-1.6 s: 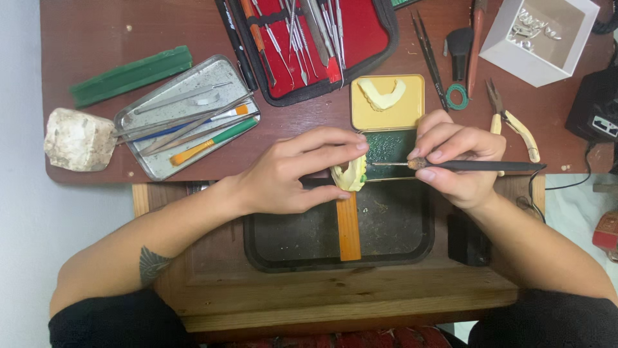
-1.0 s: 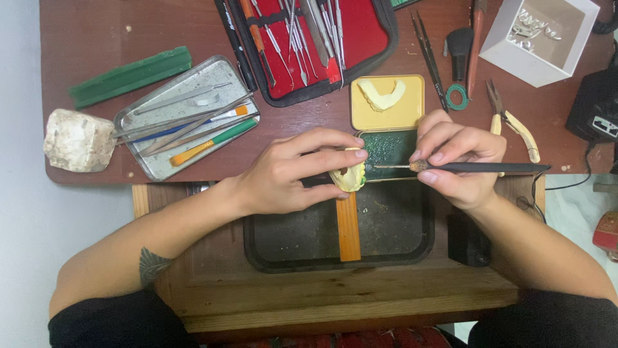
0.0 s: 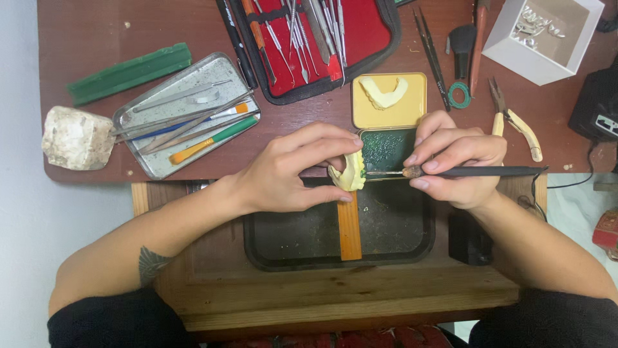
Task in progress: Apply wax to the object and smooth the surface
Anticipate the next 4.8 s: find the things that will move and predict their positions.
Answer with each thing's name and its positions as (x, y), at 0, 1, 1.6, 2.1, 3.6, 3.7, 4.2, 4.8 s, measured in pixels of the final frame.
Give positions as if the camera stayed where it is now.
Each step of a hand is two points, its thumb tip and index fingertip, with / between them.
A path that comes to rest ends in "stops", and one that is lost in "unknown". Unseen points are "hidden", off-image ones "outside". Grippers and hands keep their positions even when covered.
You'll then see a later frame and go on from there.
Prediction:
left hand: (347, 201)/(359, 147) (347, 202)/(360, 148) (347, 201)/(359, 149) (347, 202)/(359, 150) (347, 193)/(356, 160) (347, 193)/(356, 160) (347, 195)/(356, 160) (344, 194)/(356, 149)

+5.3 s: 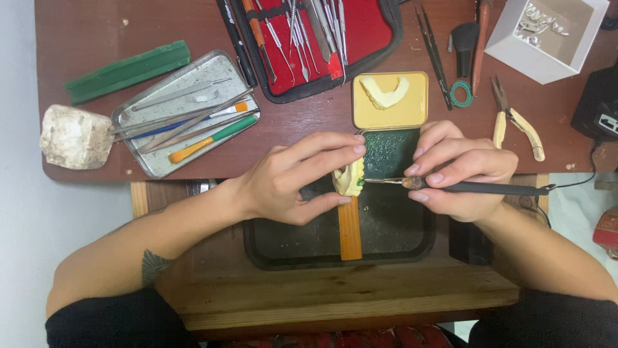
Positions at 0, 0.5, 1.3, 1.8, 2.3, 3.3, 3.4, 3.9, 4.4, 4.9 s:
right hand: (415, 195)/(434, 184) (415, 196)/(433, 185) (415, 195)/(434, 184) (415, 194)/(436, 182) (416, 192)/(437, 181) (414, 192)/(436, 182) (414, 191)/(435, 181) (415, 190)/(434, 181) (420, 189)/(440, 178) (421, 188)/(443, 173)

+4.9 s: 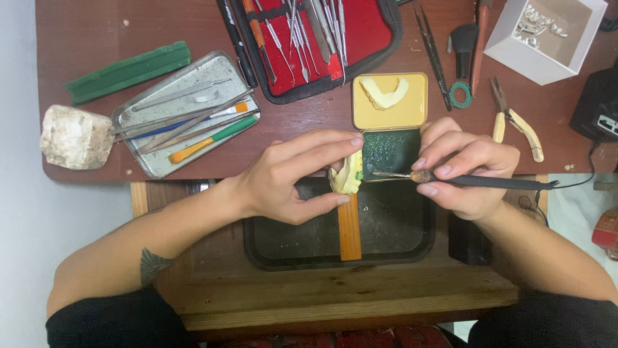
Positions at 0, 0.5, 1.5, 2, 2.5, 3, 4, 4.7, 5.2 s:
yellow dental cast with green wax: (348, 174) (347, 179) (332, 181) (341, 173) (355, 171) (353, 171) (353, 183) stops
black electric wax pen: (470, 181) (483, 162) (484, 156) (482, 163) (476, 169) stops
left hand: (342, 197)/(357, 143) (345, 203)/(357, 145) (325, 193)/(353, 148) (332, 186)/(356, 139) (349, 203)/(365, 154) (346, 200)/(365, 159) (340, 208)/(370, 171) stops
right hand: (421, 189)/(442, 173) (435, 166)/(446, 150) (434, 156)/(446, 146) (424, 156)/(437, 152) (414, 161)/(425, 157) stops

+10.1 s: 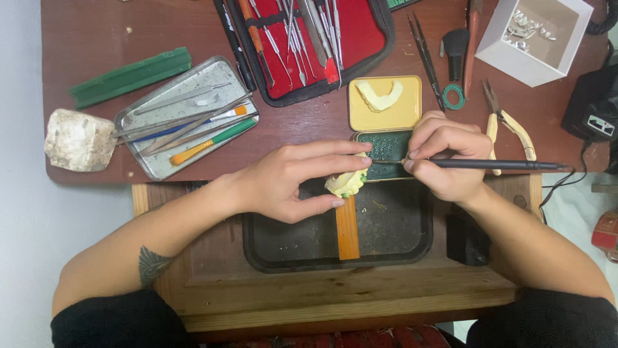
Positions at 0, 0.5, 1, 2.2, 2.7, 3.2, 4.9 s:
right hand: (409, 159)/(421, 159) (423, 177)/(434, 161) (415, 183)/(427, 170) stops

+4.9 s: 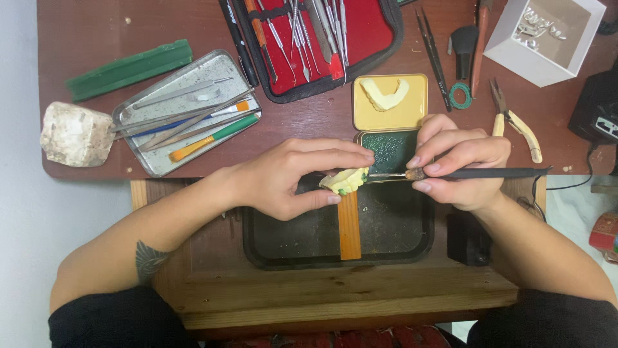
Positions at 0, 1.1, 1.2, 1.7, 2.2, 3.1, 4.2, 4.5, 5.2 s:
yellow dental cast with green wax: (345, 180) (345, 180) (345, 180) (345, 180) (345, 180) (346, 180) (353, 178) (353, 172) (350, 167)
black electric wax pen: (465, 173) (466, 173) (466, 173) (465, 173) (467, 172) (467, 172) (495, 156) (496, 152) (482, 165)
left hand: (333, 200)/(368, 162) (334, 201)/(369, 162) (334, 201)/(369, 162) (333, 200)/(368, 162) (334, 200)/(369, 162) (335, 201)/(369, 163) (342, 203)/(366, 168) (344, 195)/(366, 152) (343, 196)/(358, 147)
right hand: (418, 188)/(432, 175) (417, 187)/(431, 174) (417, 186)/(431, 174) (417, 187)/(431, 174) (418, 186)/(432, 173) (418, 186)/(432, 173) (451, 164)/(458, 147) (456, 158)/(464, 142) (423, 157)/(432, 151)

